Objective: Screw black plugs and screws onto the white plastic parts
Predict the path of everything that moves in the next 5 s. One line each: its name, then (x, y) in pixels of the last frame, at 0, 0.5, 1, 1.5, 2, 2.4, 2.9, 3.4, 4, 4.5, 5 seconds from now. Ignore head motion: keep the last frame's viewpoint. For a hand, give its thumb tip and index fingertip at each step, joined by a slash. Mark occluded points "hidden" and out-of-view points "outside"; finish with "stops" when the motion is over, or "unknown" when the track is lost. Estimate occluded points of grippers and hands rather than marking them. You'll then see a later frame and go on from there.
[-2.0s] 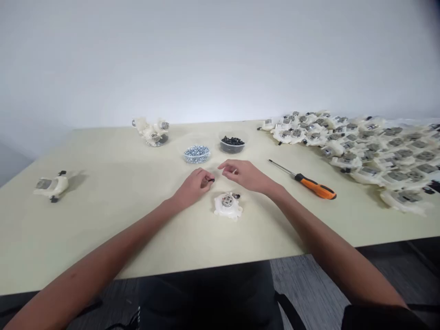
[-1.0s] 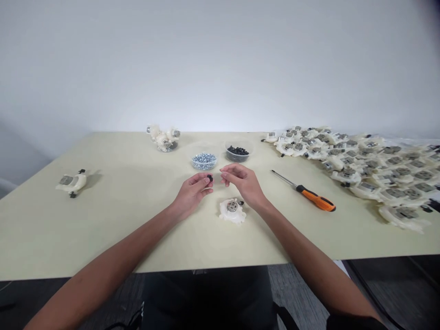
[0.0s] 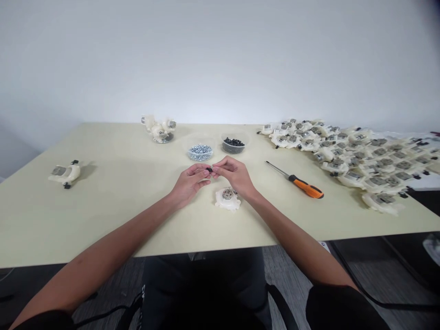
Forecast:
right hand: (215, 168)/(217, 169) (214, 169)/(214, 170) (212, 172)/(212, 169) (211, 177)/(211, 173) (212, 176)/(215, 172) (212, 179)/(214, 172) (212, 177)/(214, 172) (213, 179)/(214, 174) (213, 178)/(214, 174) (213, 177)/(214, 173) (211, 173)/(213, 169)

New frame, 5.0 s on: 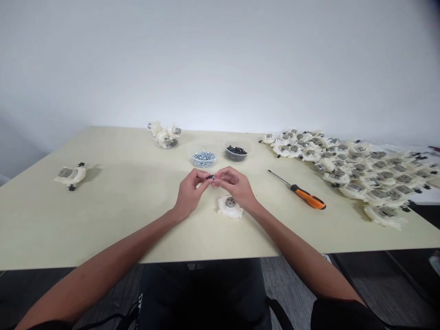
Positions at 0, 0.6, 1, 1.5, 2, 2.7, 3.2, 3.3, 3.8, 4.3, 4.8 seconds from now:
orange-handled screwdriver: (299, 192) (299, 192) (299, 192) (295, 182) (242, 178) (239, 180) (241, 180) (242, 178) stops
right hand: (216, 181)/(217, 177) (217, 179)/(218, 176) (238, 177)/(237, 173) (297, 188)/(297, 181) (249, 183)/(245, 177) (247, 186)/(243, 181) (253, 185)/(253, 178) (257, 177)/(254, 174) (259, 177)/(256, 170) (264, 171)/(257, 172) (261, 177)/(259, 167)

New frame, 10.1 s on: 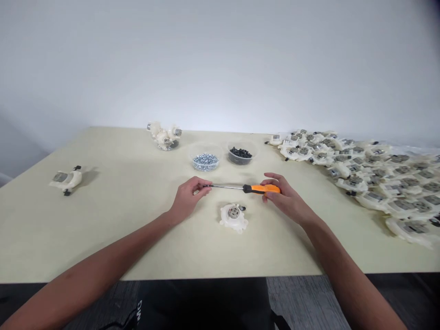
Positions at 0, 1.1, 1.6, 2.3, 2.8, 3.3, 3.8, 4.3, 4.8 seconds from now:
white plastic part: (234, 216) (234, 216) (234, 216) (234, 216) (232, 204) (231, 202) (230, 201) (230, 201) (229, 197)
small black plug: (210, 185) (211, 187) (210, 185) (209, 183) hidden hidden hidden hidden (219, 190)
left hand: (210, 189)/(210, 185) (212, 190)/(212, 188) (212, 190)/(212, 185) (209, 183)/(211, 183) (218, 197)/(219, 199) (219, 200)/(220, 201) (219, 204)/(219, 203) (220, 203)/(218, 203) (222, 195)/(220, 191)
right hand: (267, 188)/(265, 176) (271, 183)/(264, 176) (268, 186)/(265, 178) (249, 204)/(246, 187) (230, 206)/(227, 196) (229, 204)/(228, 196) (228, 204)/(226, 195) (230, 204)/(218, 201) (233, 193)/(223, 189)

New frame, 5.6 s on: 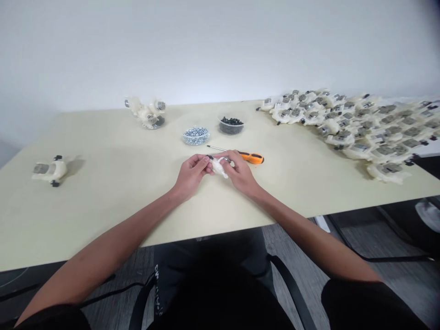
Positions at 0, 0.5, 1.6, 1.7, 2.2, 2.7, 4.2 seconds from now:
orange-handled screwdriver: (239, 154) (239, 154) (237, 154) (236, 153) (257, 124) (252, 141) (260, 145)
left hand: (210, 158)/(210, 164) (209, 159)/(208, 166) (210, 159)/(209, 160) (210, 159)/(209, 160) (210, 160)/(210, 161) (210, 161)/(210, 161) (215, 166)/(213, 168)
right hand: (223, 160)/(214, 157) (220, 162)/(213, 159) (242, 158)/(242, 146) (245, 161)/(242, 154) (274, 125)/(279, 115) (268, 141)/(270, 131) (281, 138)/(276, 133)

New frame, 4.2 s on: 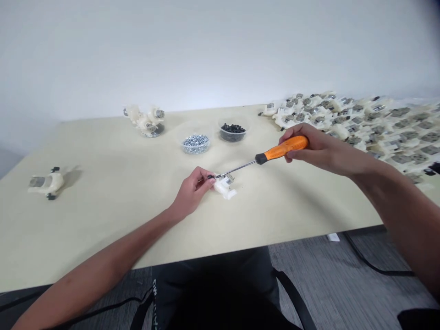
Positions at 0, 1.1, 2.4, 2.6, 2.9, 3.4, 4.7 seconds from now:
orange-handled screwdriver: (263, 158) hidden (267, 171) (267, 167) (266, 166) (261, 167) (275, 156)
white plastic part: (224, 186) (220, 187) (224, 176) (223, 175) (225, 177) (220, 176) (228, 175)
small black plug: (210, 177) (213, 179) (219, 161) (217, 163) (217, 166) (213, 165) hidden
left hand: (214, 180)/(212, 181) (215, 184)/(217, 179) (226, 167)/(226, 167) (225, 165)/(225, 166) (222, 166)/(224, 164) (214, 165)/(219, 164) (215, 167)/(219, 166)

